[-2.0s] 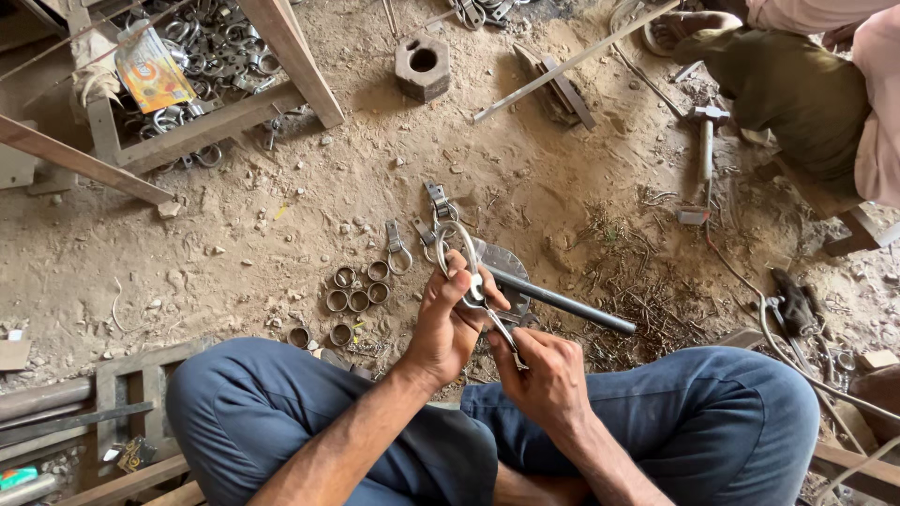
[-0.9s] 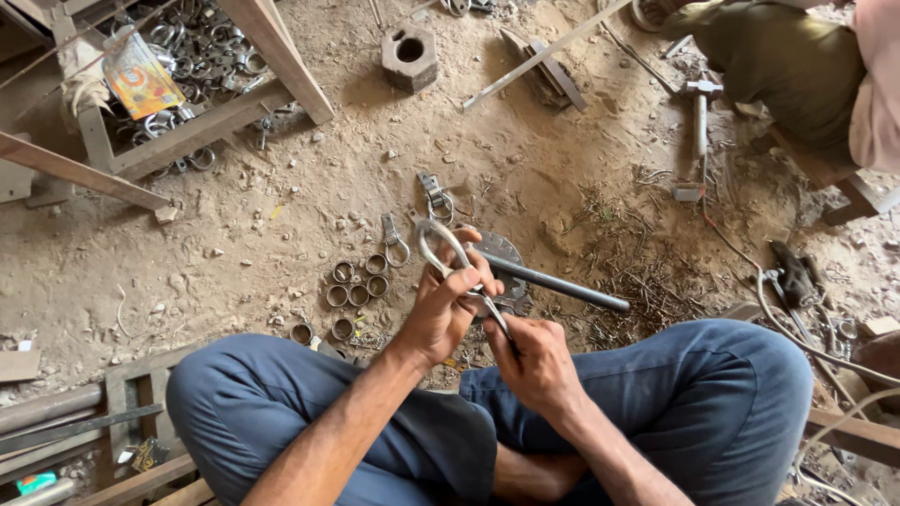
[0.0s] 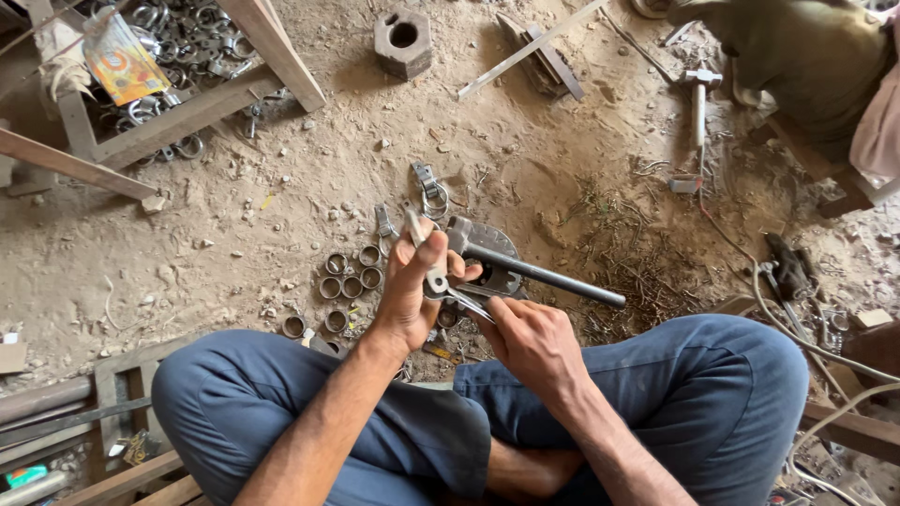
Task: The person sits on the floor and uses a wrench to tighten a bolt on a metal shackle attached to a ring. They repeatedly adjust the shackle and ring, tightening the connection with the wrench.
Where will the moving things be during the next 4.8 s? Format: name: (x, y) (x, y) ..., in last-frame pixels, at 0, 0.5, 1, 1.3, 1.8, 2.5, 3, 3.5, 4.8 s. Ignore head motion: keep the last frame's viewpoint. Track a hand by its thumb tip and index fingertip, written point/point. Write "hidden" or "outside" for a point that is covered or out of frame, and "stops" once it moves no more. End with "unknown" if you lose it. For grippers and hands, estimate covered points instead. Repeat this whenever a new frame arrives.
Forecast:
steel open-ended wrench: (475, 305) (477, 309) (466, 308) (467, 298) (463, 297) (492, 293) hidden hidden (493, 301)
left hand: (438, 243)/(436, 239) (443, 259)/(435, 246) (437, 250)/(423, 250) (437, 243)/(423, 241) (429, 241)/(408, 245) (466, 256)/(432, 258) (476, 270)/(442, 261) (482, 269)/(448, 263) (469, 257)/(435, 261)
right hand: (477, 316)/(499, 322) (481, 322)/(490, 318) (467, 322)/(488, 326) (469, 310)/(492, 319) (502, 312)/(487, 294) (487, 303)/(492, 283) (477, 310)/(476, 294) (476, 313)/(475, 298) (503, 305)/(480, 291)

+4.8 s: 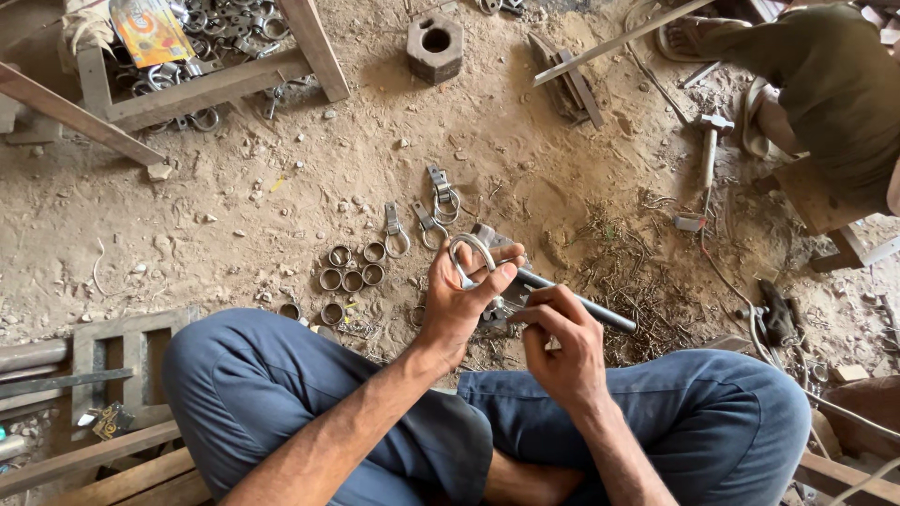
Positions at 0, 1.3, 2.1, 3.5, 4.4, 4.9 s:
metal ring shackle with bolted flat tab: (480, 278) (489, 280) (510, 275) (429, 255) (474, 280) (441, 259)
steel open-ended wrench: (523, 315) (529, 301) (548, 295) (542, 272) (507, 303) (466, 306)
left hand: (507, 269)/(471, 268) (496, 262)/(495, 252) (525, 297)/(505, 222) (431, 220)/(453, 206) (485, 246)/(485, 236) (435, 223)/(427, 224)
right hand: (532, 321)/(512, 303) (521, 311)/(522, 292) (539, 294)/(540, 294) (569, 291)/(556, 276) (532, 310)/(525, 301) (473, 347)/(478, 337)

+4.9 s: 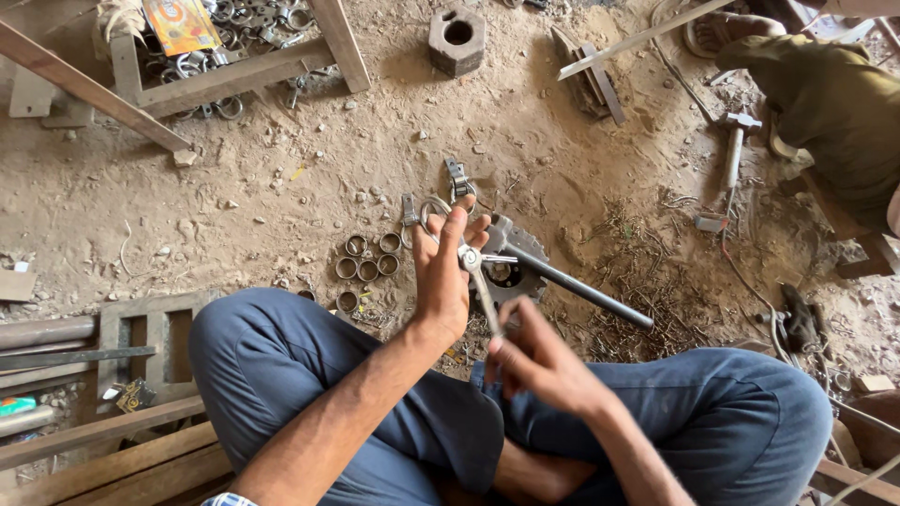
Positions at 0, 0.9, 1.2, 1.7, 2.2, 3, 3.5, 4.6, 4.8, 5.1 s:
metal ring shackle with bolted flat tab: (461, 250) (455, 260) (471, 271) (488, 288) (441, 259) (474, 297) (484, 296) (468, 290) (474, 303) (478, 300)
steel open-ended wrench: (485, 298) (534, 278) (543, 278) (524, 300) (456, 303) (514, 298) (518, 299) (515, 302) (519, 302) (527, 300)
left hand: (457, 213)/(448, 215) (461, 214)/(477, 226) (487, 225)/(484, 231) (505, 247)/(513, 251) (433, 211)/(447, 210) (508, 268)/(530, 273) (512, 270)/(520, 273) (493, 253)/(494, 254) (509, 269)/(519, 271) (510, 264)/(524, 267)
right hand: (491, 339)/(496, 330) (573, 293)/(566, 278) (575, 301)/(572, 276) (562, 311)/(542, 290) (464, 361)/(468, 311) (554, 315)/(532, 293) (546, 322)/(522, 301) (544, 320)/(532, 297) (546, 321)/(534, 296) (560, 314)/(554, 297)

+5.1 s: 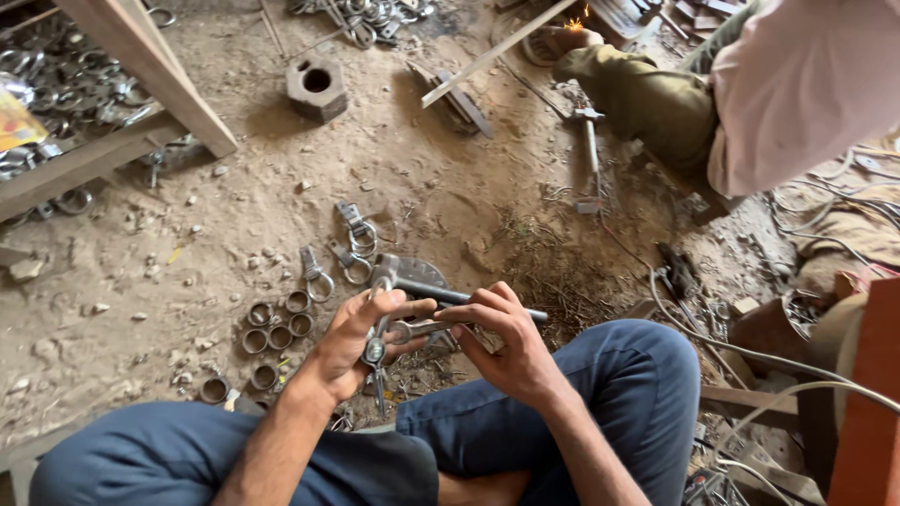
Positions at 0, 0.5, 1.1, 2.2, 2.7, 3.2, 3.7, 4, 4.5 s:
metal ring shackle with bolted flat tab: (375, 340) (378, 341) (378, 336) (339, 321) (333, 318) (347, 329) (378, 341) stops
steel open-ended wrench: (420, 327) (419, 325) (418, 332) (380, 349) (369, 368) (408, 333) (427, 334) (430, 327) (425, 334)
left hand: (395, 298)/(416, 293) (401, 293)/(422, 291) (400, 287)/(422, 290) (330, 277)/(325, 289) (316, 273)/(330, 272) (345, 272)/(364, 271) (397, 295)/(419, 291) (408, 297)/(422, 290) (407, 305)/(411, 307)
right hand: (455, 331)/(443, 317) (448, 333)/(436, 316) (441, 338)/(422, 320) (387, 363)/(382, 339) (366, 410)/(376, 332) (439, 335)/(440, 338) (450, 322)/(454, 326) (447, 327)/(453, 335) (438, 330)/(445, 335)

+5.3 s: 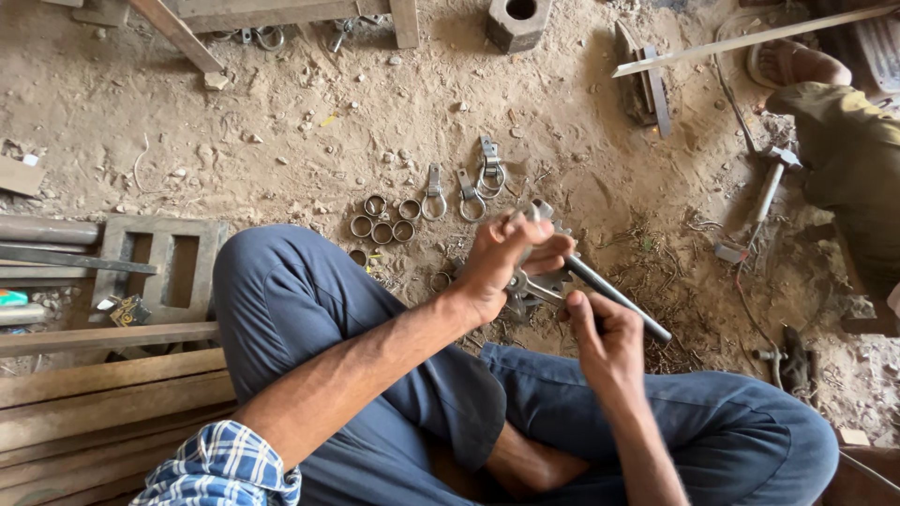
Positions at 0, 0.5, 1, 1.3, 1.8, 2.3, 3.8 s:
metal ring shackle with bolted flat tab: (520, 270) (514, 250) (516, 276) (521, 294) (524, 301) stops
steel open-ended wrench: (550, 297) (552, 289) (577, 295) (566, 304) (569, 306) (563, 305) (570, 310)
left hand: (541, 226)/(540, 228) (534, 206)/(539, 210) (561, 231)/(564, 239) (574, 250)/(590, 276) (585, 266)/(592, 283) (570, 256)/(580, 267) (579, 262)/(585, 277)
right hand: (572, 295)/(559, 320) (583, 295)/(564, 320) (612, 298)/(615, 286) (596, 309)/(605, 292) (585, 314)/(592, 296) (573, 316)/(589, 297) (569, 321)/(584, 303)

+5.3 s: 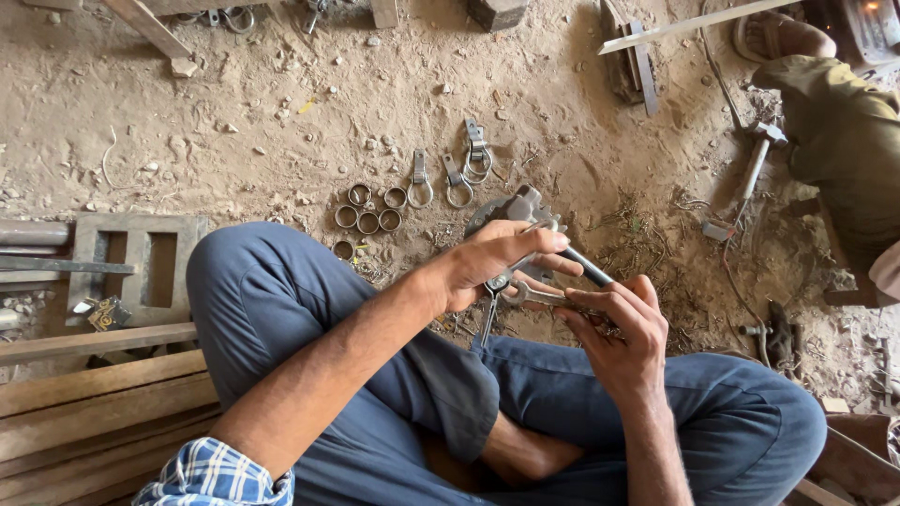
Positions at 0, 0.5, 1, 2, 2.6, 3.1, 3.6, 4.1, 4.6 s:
metal ring shackle with bolted flat tab: (503, 275) (517, 288) (508, 274) (504, 242) (533, 235) (546, 228) (563, 246) (549, 245) (577, 287)
steel open-ended wrench: (548, 298) (553, 303) (547, 295) (542, 265) (570, 261) (579, 262) (585, 275) (613, 271) (675, 266)
left hand: (556, 237)/(565, 251) (571, 271)/(568, 273) (549, 240)/(556, 244) (503, 197)/(521, 215) (544, 221)/(523, 193) (553, 225)/(535, 169) (573, 248)/(563, 174) (547, 228)/(547, 169) (584, 310)/(588, 271)
right hand: (555, 313)/(570, 292) (554, 316)/(568, 295) (540, 302)/(562, 274) (550, 280)/(558, 285) (580, 274)/(569, 287) (591, 271)/(582, 284) (586, 272)/(577, 266) (611, 275)/(616, 272) (633, 266)/(629, 263)

